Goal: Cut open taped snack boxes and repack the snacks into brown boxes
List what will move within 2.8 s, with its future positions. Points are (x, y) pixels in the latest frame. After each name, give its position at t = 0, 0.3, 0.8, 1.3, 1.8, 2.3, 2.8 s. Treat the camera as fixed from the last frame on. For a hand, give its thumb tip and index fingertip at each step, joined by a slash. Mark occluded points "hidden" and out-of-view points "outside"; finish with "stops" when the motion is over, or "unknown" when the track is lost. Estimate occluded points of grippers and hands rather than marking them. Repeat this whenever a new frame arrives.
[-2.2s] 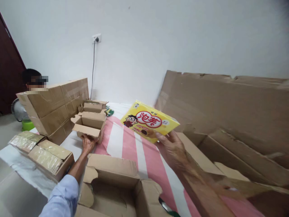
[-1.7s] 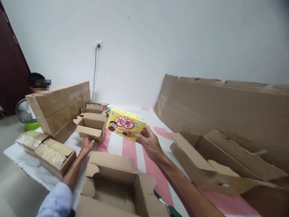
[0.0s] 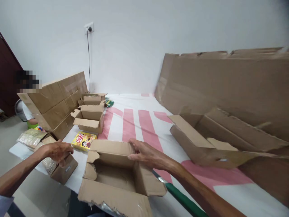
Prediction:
yellow snack box: (84, 141) (84, 141) (84, 141) (87, 139) (91, 128) (94, 125) (92, 119)
open empty brown box: (117, 175) (121, 172) (133, 178) (133, 177) (132, 176) (123, 166) (94, 143)
taped brown box of rice crackers: (59, 163) (64, 157) (58, 164) (61, 167) stops
left hand: (65, 166)/(73, 156) (82, 148)/(89, 138) (73, 162)/(79, 152) (83, 143)/(89, 136) (87, 132)/(90, 123) (91, 125)/(91, 120) (90, 117)/(86, 121)
right hand: (130, 156)/(133, 151) (133, 157)/(134, 151) (147, 160)/(143, 152) (149, 162)/(142, 153) (147, 160)/(140, 148) (138, 149)/(134, 142) (107, 132)/(105, 126)

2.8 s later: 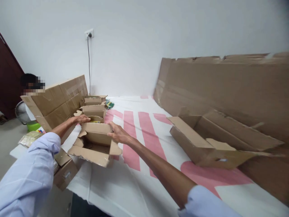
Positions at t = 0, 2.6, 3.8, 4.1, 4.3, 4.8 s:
open empty brown box: (96, 145) (74, 148) stops
taped brown box of rice crackers: (63, 170) (83, 186) (92, 192) (93, 191) (94, 191) (96, 189)
green utility knife: hidden (175, 194) (112, 190) (111, 188) (104, 184) (89, 171)
left hand: (91, 119)/(87, 123) (65, 170)/(70, 162) (81, 173)/(82, 168) (79, 169)/(82, 166) (80, 170)/(84, 165) (84, 176)/(87, 165)
right hand: (109, 134)/(106, 128) (179, 197)/(181, 191) (124, 184)/(126, 192) (123, 183)/(122, 184) (114, 176)/(116, 179) (99, 163)/(102, 167)

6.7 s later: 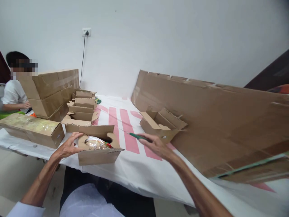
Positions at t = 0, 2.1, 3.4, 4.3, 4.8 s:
taped brown box of rice crackers: (97, 148) (100, 147) (107, 151) (106, 148) (106, 148)
green utility knife: (139, 137) hidden (156, 160) stops
red and clear rice cracker bag: (97, 143) (95, 142) (117, 126) (98, 118) (96, 113)
left hand: (84, 149)/(85, 136) (90, 157)/(85, 133) (91, 149)/(89, 132) (94, 130)/(92, 122) (90, 126)/(91, 121)
right hand: (138, 139)/(135, 139) (110, 142)/(113, 146) (114, 112)/(115, 116) (112, 99)/(116, 88) (111, 113)/(102, 113)

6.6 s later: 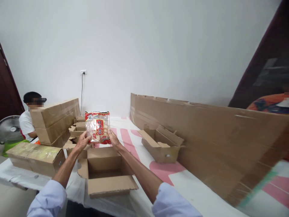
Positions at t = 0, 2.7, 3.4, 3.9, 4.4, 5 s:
open empty brown box: (73, 145) (85, 135) (92, 129) stops
taped brown box of rice crackers: (107, 171) (107, 171) (107, 171) (106, 170) (104, 166) (101, 158)
red and clear rice cracker bag: (98, 127) (114, 122) (94, 131) hidden hidden (87, 129)
left hand: (94, 136)/(92, 132) (91, 142)/(89, 141) (86, 130)/(85, 130) unknown
right hand: (108, 128)/(102, 129) (117, 132)/(120, 129) (102, 142)/(102, 136) (115, 155)/(118, 153) (112, 151)/(116, 148) (107, 145)/(110, 143)

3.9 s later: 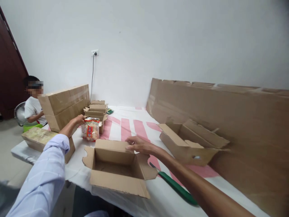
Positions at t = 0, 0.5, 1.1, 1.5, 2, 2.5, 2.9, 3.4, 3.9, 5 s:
taped brown box of rice crackers: (116, 165) (114, 161) (110, 152) (112, 153) (105, 150) (91, 139) (89, 139) (90, 132) (90, 128) (88, 127)
green utility knife: (175, 186) (175, 186) (175, 186) (175, 186) (175, 186) (175, 186) (175, 186) (175, 186) (175, 186) (169, 182)
right hand: (126, 149)/(129, 147) (123, 144)/(128, 141) (118, 137)/(121, 135) (116, 136)/(119, 135) (111, 135)/(115, 134) (112, 129)/(113, 126) (116, 142)/(116, 139) (127, 149)/(127, 145) (144, 158)/(143, 154) (171, 185)/(170, 182)

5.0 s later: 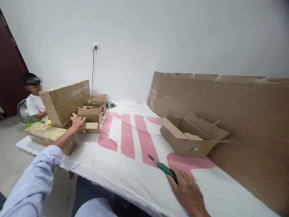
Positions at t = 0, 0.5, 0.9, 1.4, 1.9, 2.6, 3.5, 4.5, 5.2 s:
taped brown box: (62, 142) (64, 141) (77, 147) (104, 152) (104, 154) (107, 157) (107, 161) (107, 159) (110, 157)
green utility knife: (166, 169) (166, 169) (167, 169) (166, 168) (148, 159) (126, 153) (82, 157) (102, 151) (151, 160)
left hand: (83, 132)/(86, 118) (58, 147)/(71, 129) (79, 150)/(88, 133) (94, 134)/(94, 131) (87, 144)/(88, 140) (94, 152)/(95, 146) (95, 162)/(99, 149) (95, 160)/(99, 149) (95, 155)/(97, 142)
right hand: (169, 174)/(168, 172) (169, 175)/(169, 171) (169, 173)/(169, 170) (170, 174)/(169, 170) (151, 162)/(149, 159) (134, 155)/(132, 153) (122, 151)/(119, 153) (125, 149)/(131, 154) (157, 162)/(156, 160)

